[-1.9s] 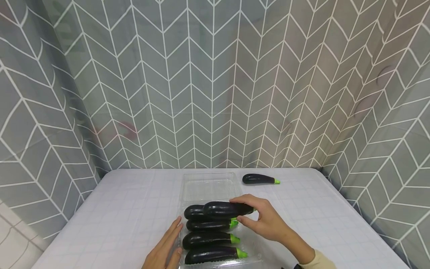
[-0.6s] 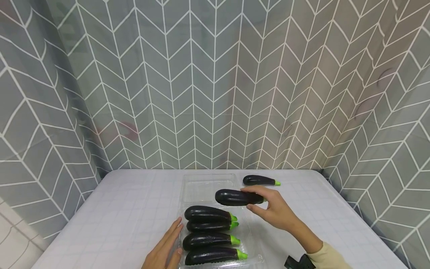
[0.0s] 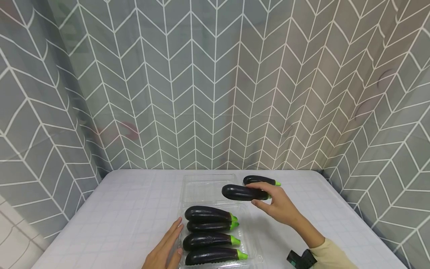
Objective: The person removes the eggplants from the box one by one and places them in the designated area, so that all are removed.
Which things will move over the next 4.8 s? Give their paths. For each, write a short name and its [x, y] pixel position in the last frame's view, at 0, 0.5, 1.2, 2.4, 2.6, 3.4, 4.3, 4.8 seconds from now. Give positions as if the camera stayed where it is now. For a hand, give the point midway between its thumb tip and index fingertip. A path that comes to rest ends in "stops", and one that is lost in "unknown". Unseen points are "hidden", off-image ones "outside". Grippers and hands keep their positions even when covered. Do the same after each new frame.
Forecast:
dark purple eggplant with green stem: [246, 193] [250, 188] [258, 186] [262, 191] stops
right hand: [249, 196] [254, 193] [261, 189] [266, 192] [267, 193] [268, 190] [266, 188] [252, 192]

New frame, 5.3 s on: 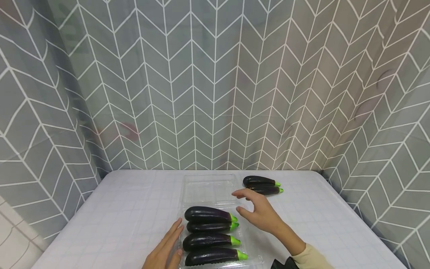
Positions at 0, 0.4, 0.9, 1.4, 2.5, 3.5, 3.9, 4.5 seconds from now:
right hand: [233, 204] [226, 212] [221, 214] [216, 220] stops

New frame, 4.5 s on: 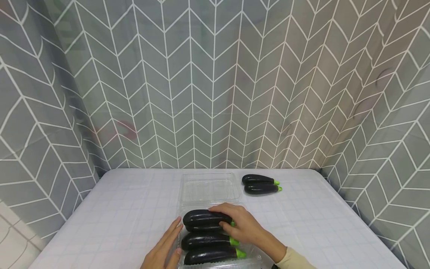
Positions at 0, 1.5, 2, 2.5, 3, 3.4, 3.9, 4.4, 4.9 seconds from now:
dark purple eggplant with green stem: [208, 218] [219, 212] [224, 208] [231, 206] [242, 202] [250, 198] [256, 195] [262, 193] [266, 195]
right hand: [213, 219] [224, 214] [230, 210] [237, 208] [248, 205] [256, 202] [263, 199] [269, 196] [272, 197]

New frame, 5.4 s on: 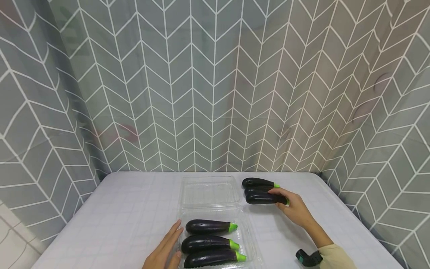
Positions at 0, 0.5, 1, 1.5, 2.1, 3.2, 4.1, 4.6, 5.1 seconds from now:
right hand: [274, 200] [274, 202] [274, 204] [274, 204] [275, 203] [263, 197] [242, 207] [229, 219] [220, 231]

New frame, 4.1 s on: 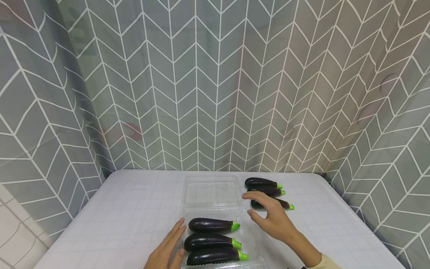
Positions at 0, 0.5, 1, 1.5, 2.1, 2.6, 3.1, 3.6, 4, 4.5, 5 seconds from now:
dark purple eggplant with green stem: [211, 242] [211, 242] [211, 242] [211, 242] [211, 242] [211, 240] [212, 239] [211, 236] [212, 234] [217, 227] [223, 221]
right hand: [245, 206] [232, 218] [223, 229] [218, 235] [217, 238] [216, 242] [215, 240] [215, 236] [217, 234] [223, 228] [230, 222]

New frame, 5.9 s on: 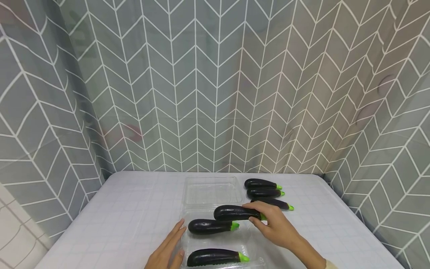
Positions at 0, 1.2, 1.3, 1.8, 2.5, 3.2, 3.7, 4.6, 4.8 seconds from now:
dark purple eggplant with green stem: [239, 213] [259, 207] [260, 206] [267, 205] [274, 210] [275, 212] stops
right hand: [245, 216] [266, 210] [267, 210] [275, 208] [282, 212] [282, 215] stops

